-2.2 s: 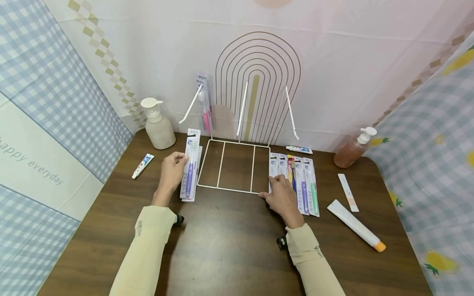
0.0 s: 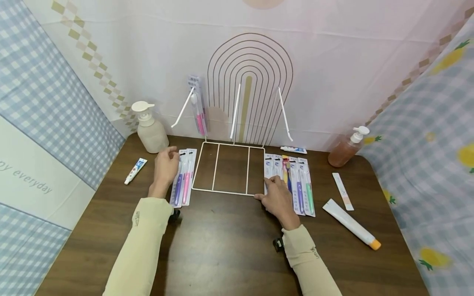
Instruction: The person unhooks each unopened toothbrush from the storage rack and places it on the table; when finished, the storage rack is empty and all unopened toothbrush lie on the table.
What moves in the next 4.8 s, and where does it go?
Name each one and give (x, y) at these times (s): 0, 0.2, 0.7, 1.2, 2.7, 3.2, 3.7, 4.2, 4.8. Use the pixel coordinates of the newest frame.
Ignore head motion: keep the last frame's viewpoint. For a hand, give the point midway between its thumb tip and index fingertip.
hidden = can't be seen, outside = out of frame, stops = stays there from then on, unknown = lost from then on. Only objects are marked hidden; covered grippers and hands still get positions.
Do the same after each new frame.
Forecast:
packaged pink toothbrush: (198, 107) (198, 107) (198, 107) (200, 110) (176, 166) (170, 177) (169, 180) (170, 181) (175, 195)
left hand: (179, 149) (185, 131) (194, 105) (199, 111) (177, 152) (171, 162) (172, 166) (173, 166) (183, 144)

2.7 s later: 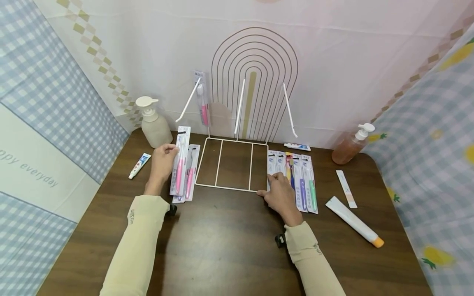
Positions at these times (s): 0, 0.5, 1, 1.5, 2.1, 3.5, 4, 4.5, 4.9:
packaged pink toothbrush: (180, 161) (174, 172) (173, 175) (174, 176) (181, 188) stops
packaged pink toothbrush: (203, 100) (203, 100) (203, 100) (203, 100) (203, 100) (208, 106) (209, 109) (213, 118) (201, 141)
left hand: (180, 148) (174, 159) (175, 162) (176, 162) (186, 140) (205, 103) (202, 103) (208, 112) (198, 130)

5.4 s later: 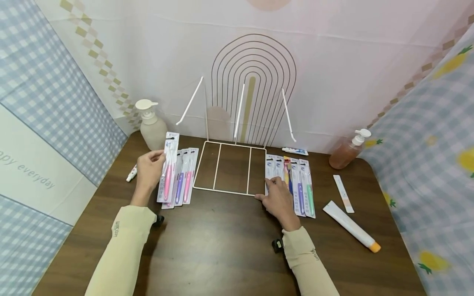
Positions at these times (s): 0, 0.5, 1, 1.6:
packaged pink toothbrush: (168, 168) (164, 181) stops
left hand: (167, 152) (162, 166) stops

